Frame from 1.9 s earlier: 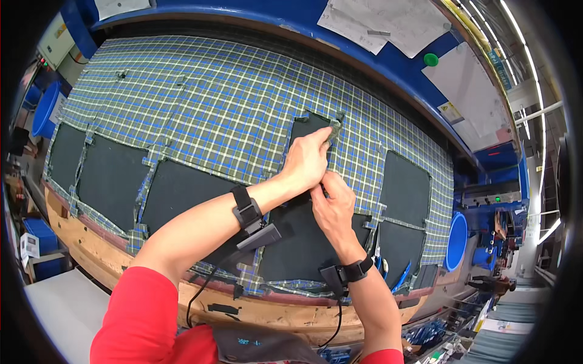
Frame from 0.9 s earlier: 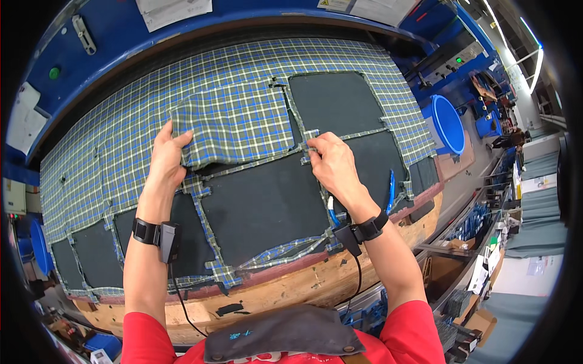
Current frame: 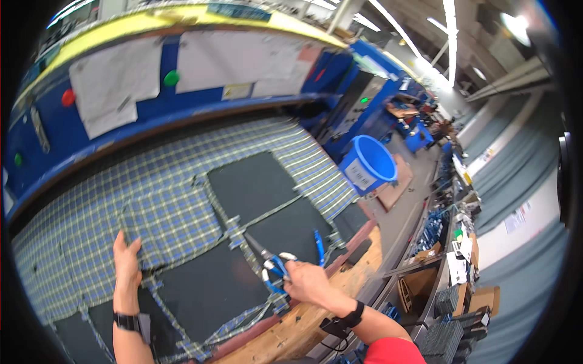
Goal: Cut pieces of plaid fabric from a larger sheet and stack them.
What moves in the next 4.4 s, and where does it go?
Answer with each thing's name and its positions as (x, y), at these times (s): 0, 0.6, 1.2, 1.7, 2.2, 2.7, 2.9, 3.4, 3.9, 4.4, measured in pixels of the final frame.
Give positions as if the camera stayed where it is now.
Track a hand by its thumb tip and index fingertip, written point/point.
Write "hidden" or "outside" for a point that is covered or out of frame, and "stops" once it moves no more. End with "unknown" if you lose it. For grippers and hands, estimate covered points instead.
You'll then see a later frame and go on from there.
blue-handled scissors with lanyard: (271, 261) (276, 236) (193, 246) (202, 241) (227, 238) (226, 227) (225, 224) (219, 217) (212, 203) (209, 197)
right hand: (289, 280)/(292, 271) (269, 246)/(267, 238) (233, 235)/(245, 250) (205, 258)/(217, 248) (242, 251)/(241, 245) (227, 212)/(242, 235) (227, 211)/(243, 233) (219, 205)/(236, 229) (216, 186)/(232, 214) (219, 179)/(235, 211)

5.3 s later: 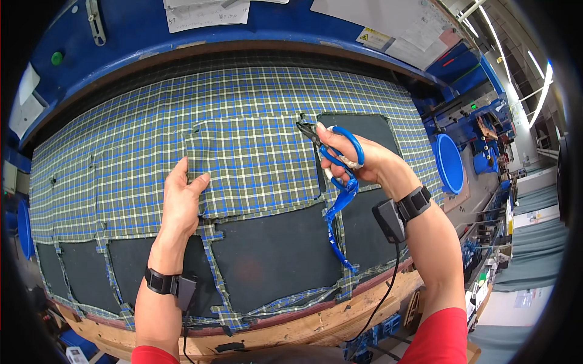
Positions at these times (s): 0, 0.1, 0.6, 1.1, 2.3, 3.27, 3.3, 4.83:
green plaid fabric piece: (255, 166) (255, 165) (254, 167) (256, 165) (257, 167) (257, 168) (257, 168) (293, 360)
blue-handled scissors with lanyard: (332, 147) (331, 146) (333, 148) (347, 161) (327, 148) (323, 151) (323, 151) (333, 297)
left hand: (208, 175)/(186, 159) (208, 175)/(186, 160) (207, 176)/(184, 160) (214, 150)/(195, 142) (198, 164)/(203, 153) (197, 165)/(199, 153) (196, 165)/(198, 153) outside/(309, 332)
right hand: (319, 120)/(329, 161) (318, 120)/(328, 161) (312, 132)/(331, 162) (342, 139)/(344, 173) (335, 119)/(321, 168) (321, 126)/(318, 161) (322, 125)/(318, 161) (317, 284)/(338, 249)

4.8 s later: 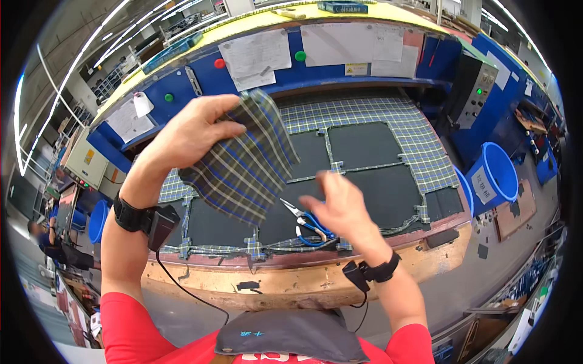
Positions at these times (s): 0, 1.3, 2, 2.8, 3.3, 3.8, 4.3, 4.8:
green plaid fabric piece: (244, 159) (375, 352) outside hidden hidden hidden hidden hidden
left hand: (238, 130)/(240, 121) (391, 340)/(397, 332) outside unknown
right hand: (305, 207)/(319, 185) (397, 354)/(417, 350) outside unknown

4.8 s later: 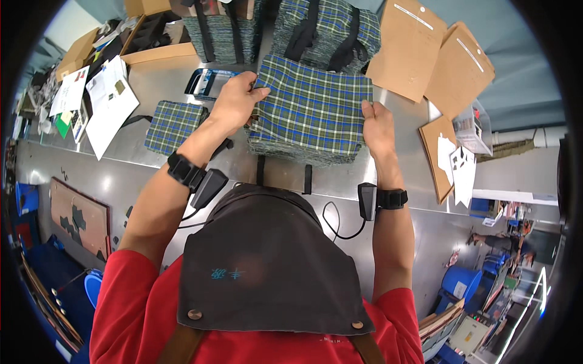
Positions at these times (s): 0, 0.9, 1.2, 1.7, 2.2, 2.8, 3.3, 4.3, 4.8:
green plaid fabric piece: (312, 103) (308, 106) (309, 105) (317, 99) (319, 101) (320, 98) (317, 98) (302, 107) (301, 108)
left hand: (267, 90)/(260, 91) (264, 91)/(252, 92) (265, 89)/(250, 91) (298, 86)/(286, 74) (285, 115)/(295, 104) (287, 134)/(301, 86) (284, 111)/(286, 78) (258, 94)/(251, 72) (253, 92)/(246, 75)
right hand: (365, 102)/(366, 116) (362, 104)/(363, 116) (364, 107)/(368, 116) (295, 136)/(302, 116) (298, 129)/(312, 121) (301, 120)/(318, 117) (310, 109)/(317, 114) (347, 112)/(367, 96) (349, 107)/(368, 97)

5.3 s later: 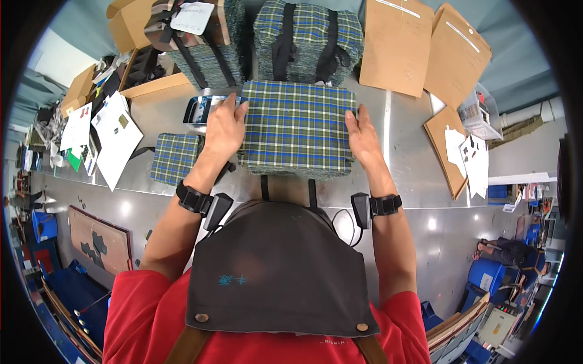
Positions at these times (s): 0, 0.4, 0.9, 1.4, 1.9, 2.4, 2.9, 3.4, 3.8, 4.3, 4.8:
left hand: (245, 106)/(235, 97) (252, 99)/(240, 88) (297, 107)/(294, 83) (295, 106)/(293, 81) (326, 104)/(331, 77) (337, 65)/(344, 48) (469, 215)/(472, 212) (459, 295)/(458, 295) (470, 307)/(468, 308) (455, 336)/(451, 338) (447, 326)/(443, 327)
right hand: (348, 112)/(363, 107) (344, 112)/(358, 106) (296, 145)/(309, 113) (306, 141)/(321, 114) (401, 219)/(396, 216) (401, 281)/(392, 278) (398, 314)/(391, 311) (402, 340)/(398, 338) outside outside outside

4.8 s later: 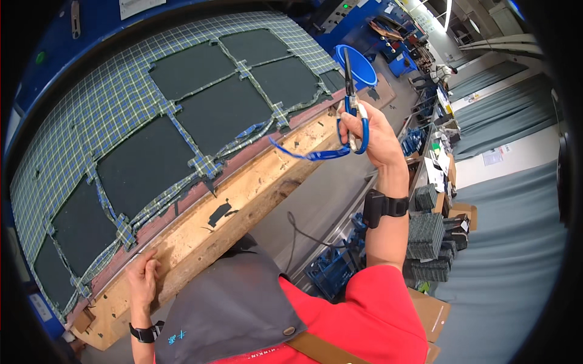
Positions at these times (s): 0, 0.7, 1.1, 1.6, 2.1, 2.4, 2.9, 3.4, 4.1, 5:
blue-handled scissors with lanyard: (352, 107) (212, 131) (185, 150) stops
left hand: (153, 260)/(156, 251) (96, 189)/(92, 180) (111, 174)/(101, 163) (107, 178)/(101, 164) (108, 178)/(101, 163) (108, 179)/(100, 163) (107, 179)/(100, 162) (107, 179)/(100, 161) (108, 179)/(100, 160) (118, 149)/(113, 131)
right hand: (340, 116)/(339, 112) (217, 135)/(230, 128) (129, 131)/(134, 126) (118, 146)/(118, 141) (118, 138)/(114, 134) (113, 146)/(111, 139) (111, 143)/(111, 139) (111, 146)/(110, 143) (108, 151)/(108, 149) (156, 116)/(147, 111)

